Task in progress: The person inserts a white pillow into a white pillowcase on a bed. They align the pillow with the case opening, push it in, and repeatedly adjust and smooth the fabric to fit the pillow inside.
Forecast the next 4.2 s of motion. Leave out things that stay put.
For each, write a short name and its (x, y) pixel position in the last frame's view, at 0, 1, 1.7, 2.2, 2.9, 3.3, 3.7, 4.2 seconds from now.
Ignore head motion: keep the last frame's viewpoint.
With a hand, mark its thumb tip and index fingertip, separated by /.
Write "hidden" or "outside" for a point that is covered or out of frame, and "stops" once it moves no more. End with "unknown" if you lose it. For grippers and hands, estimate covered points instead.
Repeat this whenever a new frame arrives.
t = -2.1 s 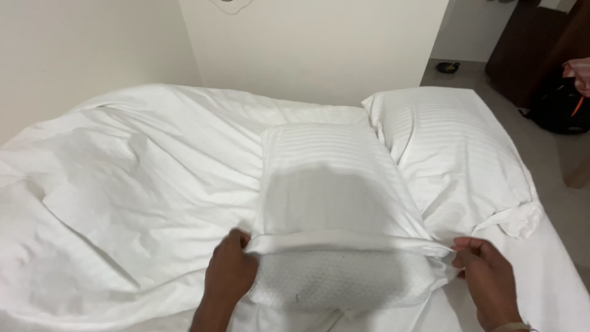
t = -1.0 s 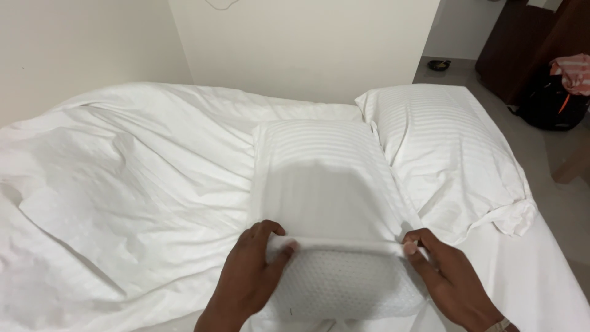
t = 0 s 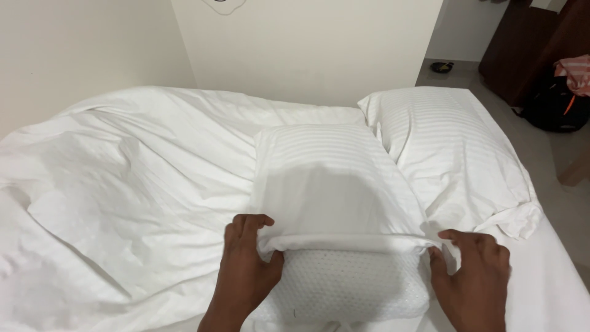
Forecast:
white textured pillow: (346, 279) (343, 282) (340, 283) (342, 282) (339, 274) (342, 271) (343, 273) (344, 294)
left hand: (277, 256)/(271, 217) (277, 243)/(278, 242) (249, 281)/(254, 272) (261, 257)/(257, 253) (257, 238)/(256, 225) (256, 229)/(272, 235) (254, 230)/(268, 225) (268, 255)/(266, 270)
right hand: (436, 254)/(445, 234) (430, 249)/(428, 243) (427, 271)/(417, 263) (430, 259)/(422, 248) (424, 252)/(422, 229) (426, 245)/(420, 228) (444, 248)/(437, 230) (452, 270)/(446, 267)

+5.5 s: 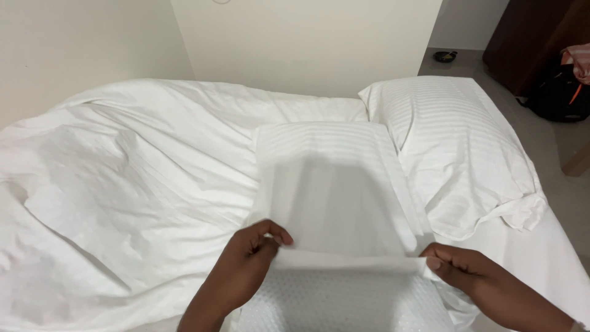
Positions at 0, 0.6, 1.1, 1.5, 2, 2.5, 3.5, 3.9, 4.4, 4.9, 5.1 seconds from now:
white textured pillow: (343, 298) (345, 305) (342, 312) (342, 296) (341, 298) (337, 298) (341, 286) (346, 291) (350, 290) (350, 321) (350, 323)
white striped pillowcase: (336, 196) (334, 199) (336, 199) (333, 190) (336, 196) (333, 192) (329, 188) (334, 189) (336, 190) (335, 207) (333, 208)
left hand: (275, 248)/(286, 250) (265, 267)/(251, 230) (256, 289)/(257, 251) (255, 249)/(265, 241) (256, 263)/(256, 245) (245, 268)/(234, 284) (249, 253)/(270, 248) (247, 252)/(270, 252) (238, 252)/(257, 243) (258, 260)/(253, 241) (277, 279)/(276, 248)
right hand: (434, 256)/(434, 260) (425, 272)/(437, 249) (429, 291)/(431, 260) (422, 251)/(420, 245) (430, 252)/(423, 260) (435, 278)/(438, 266) (438, 265)/(423, 257) (445, 257)/(430, 253) (483, 248)/(452, 234) (455, 263)/(455, 243) (426, 284)/(420, 258)

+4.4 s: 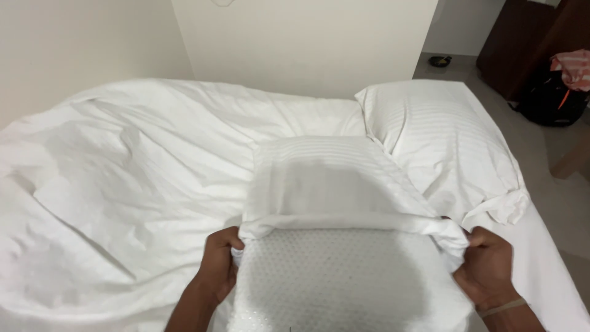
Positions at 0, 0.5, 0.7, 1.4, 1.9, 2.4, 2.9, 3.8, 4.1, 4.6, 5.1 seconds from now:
white textured pillow: (345, 277) (344, 302) (345, 304) (326, 276) (325, 242) (310, 252) (313, 266) (324, 283) (322, 292) (316, 285) (312, 294)
white striped pillowcase: (332, 184) (332, 198) (330, 199) (326, 191) (312, 139) (327, 193) (331, 187) (301, 196) (298, 201) (299, 197) (289, 197)
left hand: (240, 241)/(258, 234) (260, 247)/(255, 230) (278, 263)/(277, 235) (274, 242)/(252, 246) (303, 194)/(299, 147) (359, 251)/(360, 225) (258, 228)/(242, 216) (255, 288)/(224, 267) (277, 268)/(256, 238) (269, 240)/(257, 209) (255, 251)/(250, 227)
right hand: (467, 238)/(439, 226) (441, 250)/(440, 232) (413, 268)/(409, 245) (401, 248)/(415, 233) unknown

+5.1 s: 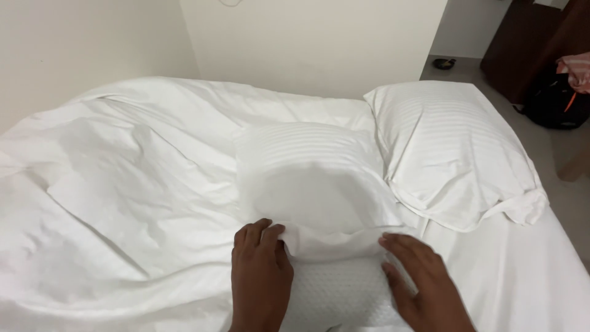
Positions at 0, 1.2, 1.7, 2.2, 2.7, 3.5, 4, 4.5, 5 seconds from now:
white textured pillow: (336, 290) (336, 298) (356, 264) (349, 296) (348, 278) (348, 296) (348, 289) (355, 296) (348, 291)
white striped pillowcase: (313, 192) (322, 197) (330, 173) (327, 194) (327, 184) (324, 199) (327, 191) (329, 192) (325, 187)
left hand: (278, 247)/(273, 223) (263, 267)/(254, 259) (268, 240)/(267, 220) (256, 276)/(255, 252) (230, 226)/(239, 219) (274, 257)/(283, 260) (306, 247)/(299, 255) (306, 284)/(283, 235) (286, 260)/(305, 241)
right hand: (390, 269)/(390, 236) (394, 274)/(395, 251) (416, 246)/(402, 241) (430, 261)/(429, 247) (436, 239)/(419, 229) (432, 267)/(422, 259) (397, 249)/(388, 237) (418, 246)/(421, 229) (399, 245)/(395, 242)

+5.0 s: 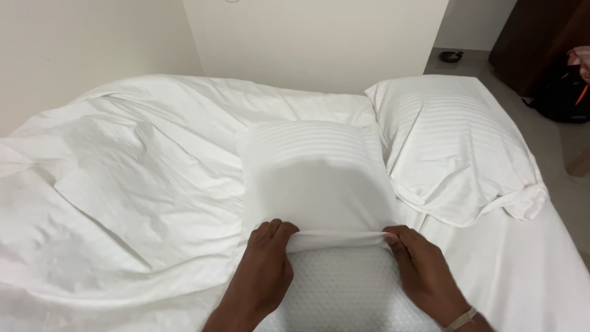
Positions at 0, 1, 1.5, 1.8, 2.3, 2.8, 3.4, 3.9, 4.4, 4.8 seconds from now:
left hand: (278, 255)/(296, 237) (255, 252)/(253, 234) (271, 238)/(273, 212) (272, 240)/(283, 221) (282, 249)/(285, 231) (253, 263)/(241, 245) (242, 232)/(252, 230) (233, 227)/(245, 234) (236, 247)/(236, 250) (245, 247)/(248, 237)
right hand: (391, 241)/(387, 238) (414, 246)/(421, 222) (413, 232)/(409, 222) (416, 232)/(407, 221) (411, 228)/(415, 192) (409, 248)/(412, 232) (425, 226)/(416, 227) (424, 223)/(410, 228) (428, 254)/(420, 240) (431, 243)/(426, 233)

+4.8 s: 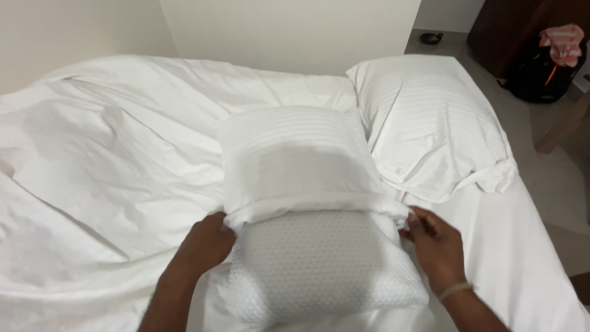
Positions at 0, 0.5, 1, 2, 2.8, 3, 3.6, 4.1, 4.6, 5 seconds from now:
white textured pillow: (323, 262) (320, 260) (322, 262) (319, 253) (321, 255) (332, 238) (313, 264) (316, 268) (320, 283) (317, 280)
white striped pillowcase: (299, 162) (299, 159) (299, 163) (298, 154) (298, 157) (308, 150) (302, 171) (296, 169) (298, 177) (298, 177)
left hand: (225, 229)/(229, 220) (215, 223)/(225, 218) (226, 231)/(229, 228) (266, 212)/(273, 196) (266, 211)/(254, 214) (258, 185)/(255, 189) (252, 228)/(239, 201) (277, 221)/(280, 213) (304, 241)/(279, 240) (293, 251)/(279, 247)
right hand: (408, 217)/(404, 208) (414, 211)/(405, 198) (408, 205)/(399, 200) (378, 204)/(369, 193) (380, 202)/(377, 199) (403, 192)/(390, 191) (358, 233)/(355, 206) (364, 226)/(352, 210) (353, 227)/(346, 221) (338, 249)/(344, 232)

